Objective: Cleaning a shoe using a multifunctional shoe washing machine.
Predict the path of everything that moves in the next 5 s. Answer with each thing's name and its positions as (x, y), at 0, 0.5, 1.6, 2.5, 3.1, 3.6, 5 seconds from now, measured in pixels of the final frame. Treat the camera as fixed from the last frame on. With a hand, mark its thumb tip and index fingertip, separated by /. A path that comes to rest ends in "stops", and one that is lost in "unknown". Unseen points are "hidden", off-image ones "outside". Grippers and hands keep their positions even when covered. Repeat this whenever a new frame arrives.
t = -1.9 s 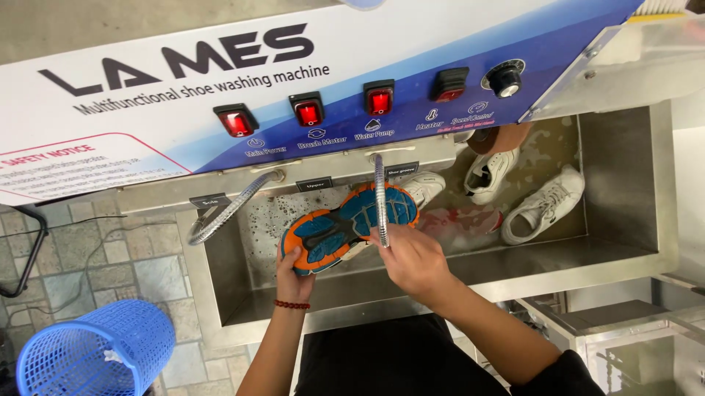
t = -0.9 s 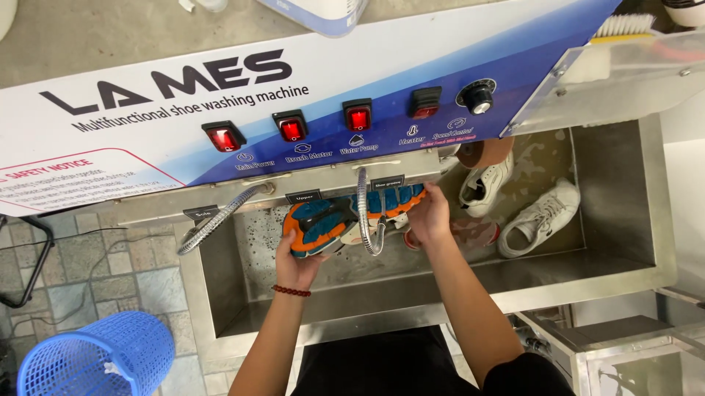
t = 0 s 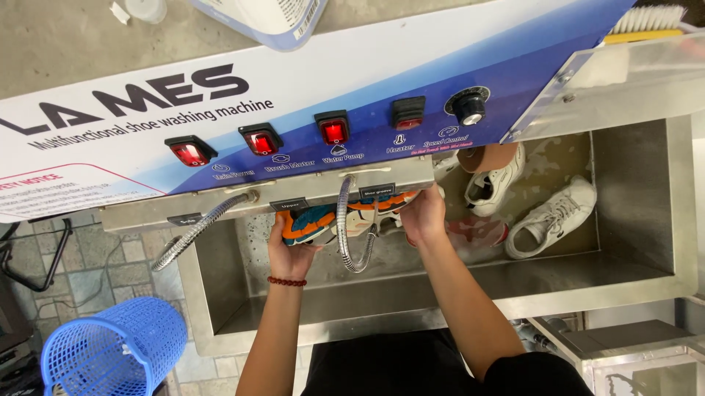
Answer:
blue and orange sneaker: (348, 216) (334, 214) (327, 221) (329, 224) (348, 225) stops
left hand: (278, 216)/(295, 204) (277, 210)/(295, 199) (266, 233)/(280, 211) (272, 241)/(286, 217) (285, 235)/(301, 219) (281, 235)/(297, 221) (291, 235)/(305, 221)
right hand: (426, 175)/(409, 166) (416, 164)/(406, 158) (403, 176)/(385, 167) (398, 184)/(386, 173) (414, 191)/(395, 186) (407, 181)/(388, 176) (408, 179)/(395, 173)

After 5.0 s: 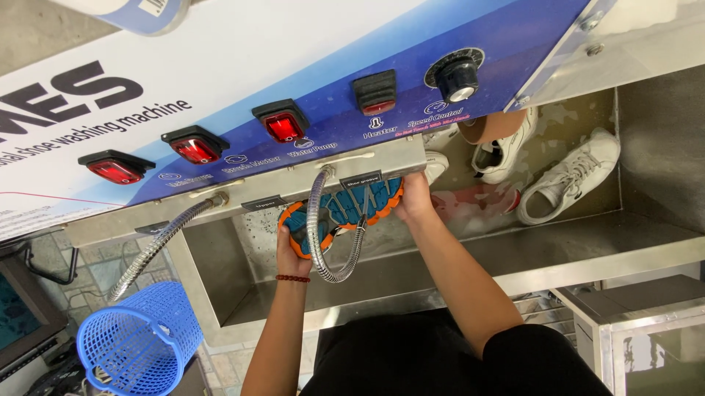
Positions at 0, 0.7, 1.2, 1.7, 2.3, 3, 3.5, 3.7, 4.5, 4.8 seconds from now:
blue and orange sneaker: (339, 212) (340, 216) (347, 213) (345, 214) (343, 216) (346, 221) (367, 243) (369, 245) (342, 224) (336, 225)
left hand: (282, 225)/(297, 208) (278, 227)/(294, 213) (288, 228)/(298, 213) (296, 226)/(303, 211) (289, 232)/(296, 214) (289, 237)/(297, 218) (300, 257)/(298, 240) (305, 256)/(299, 243) (284, 245)/(283, 233) (278, 242)/(285, 227)
right hand: (401, 156)/(388, 150) (400, 167)/(387, 155) (411, 170)/(399, 163) (401, 159)/(387, 154) (399, 166)/(385, 158) (405, 179)/(393, 162) (425, 231)/(422, 217) (426, 234)/(424, 222) (410, 162)/(394, 157) (406, 153)/(388, 151)

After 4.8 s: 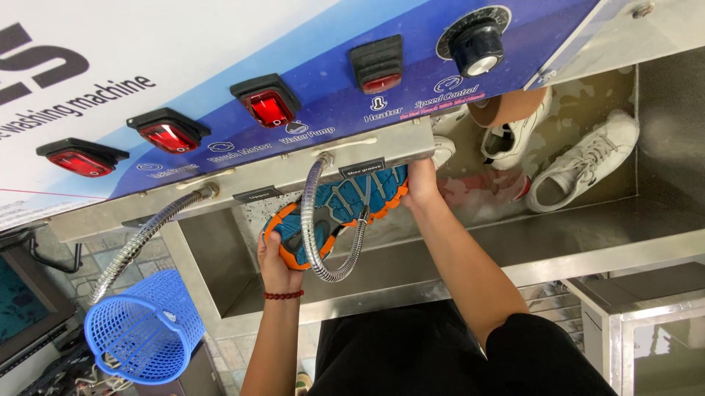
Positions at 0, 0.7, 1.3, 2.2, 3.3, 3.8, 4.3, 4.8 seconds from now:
blue and orange sneaker: (336, 213) (335, 216) (343, 215) (336, 208) (336, 202) (338, 204) (339, 207) (349, 200)
left hand: (275, 232)/(283, 216) (275, 238)/(279, 225) (282, 232)/(282, 222) (273, 227)/(283, 210) (271, 211)/(288, 195) (270, 212)/(291, 196) (270, 219)/(291, 198) (286, 214)/(292, 200)
right hand: (409, 137)/(390, 135) (411, 146)/(394, 140) (414, 165)/(400, 152) (411, 138)/(392, 134) (412, 131)/(397, 124) (413, 131)/(397, 123) (410, 140)/(396, 132) (424, 135)/(404, 127)

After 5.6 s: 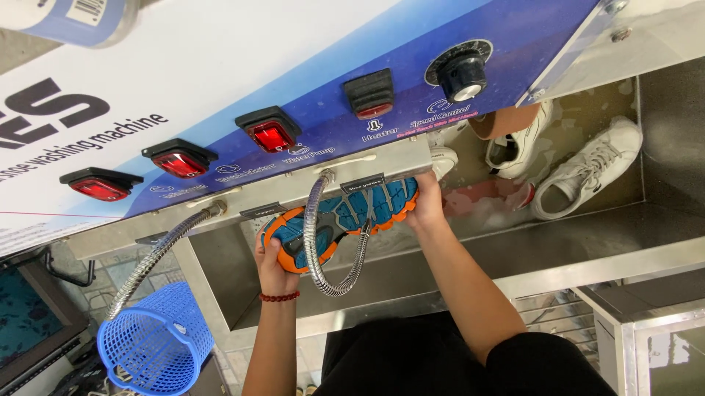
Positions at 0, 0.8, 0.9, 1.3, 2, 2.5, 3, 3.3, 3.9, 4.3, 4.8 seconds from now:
blue and orange sneaker: (342, 220) (349, 222) (353, 218) (352, 214) (362, 206) (359, 213) (368, 210) (365, 212) (357, 208) (357, 211) (354, 217)
left hand: (274, 239)/(276, 222) (284, 247)/(286, 230) (287, 244)/(288, 223) (288, 227)/(292, 213) (289, 212)/(297, 208) (286, 223)/(300, 209) (295, 218)/(301, 210) (294, 222)/(298, 219) (279, 216)/(287, 209) (280, 224)/(288, 215) (279, 226)/(283, 223)
right hand: (414, 164)/(398, 154) (420, 176)/(405, 156) (423, 174)/(405, 156) (426, 161)/(412, 142) (440, 160)/(427, 146) (434, 170)/(424, 152) (448, 171)/(435, 160) (443, 167)/(430, 155) (432, 154)/(417, 145) (436, 160)/(420, 155) (437, 170)/(419, 162)

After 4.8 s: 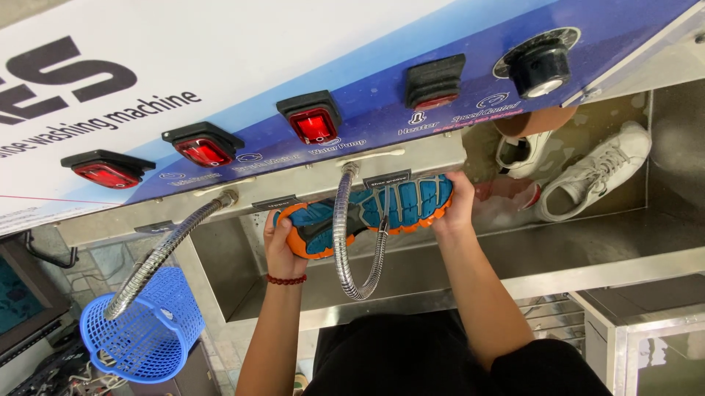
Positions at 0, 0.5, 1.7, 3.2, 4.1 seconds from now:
blue and orange sneaker: (363, 213) (360, 213) (373, 199) (372, 199) (384, 190)
left hand: (286, 219)/(290, 216) (290, 231)/(289, 215) (288, 196)/(293, 191) (293, 204)/(292, 187) (295, 194)/(299, 182)
right hand: (450, 169)/(432, 160) (443, 169)/(425, 159) (463, 159)/(444, 149) (461, 156)/(443, 150) (468, 152)/(446, 143)

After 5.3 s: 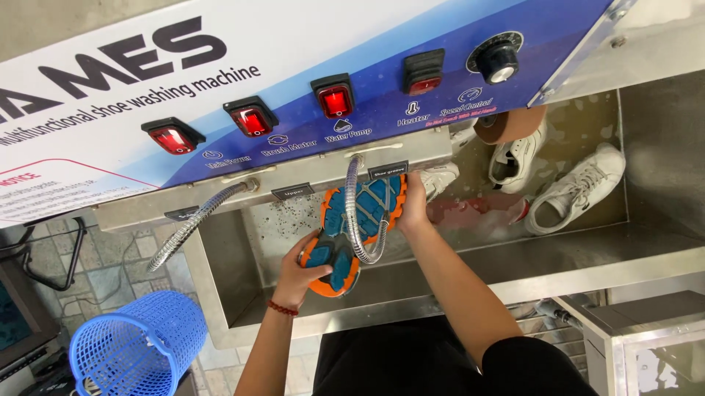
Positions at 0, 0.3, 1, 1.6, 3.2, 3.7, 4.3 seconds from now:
blue and orange sneaker: (352, 229) (361, 224) (388, 225) (391, 229) (451, 226) (483, 206) (411, 215)
left hand: (331, 269)/(321, 233) (355, 258)/(337, 222) (354, 187)/(364, 184) (351, 193)/(354, 188) unknown
right hand: (409, 168)/(391, 170) (379, 192)/(387, 172) (380, 183)/(378, 167) (373, 185)/(371, 169) (455, 253)/(445, 228) (472, 233)/(470, 202) (454, 199)/(467, 182)

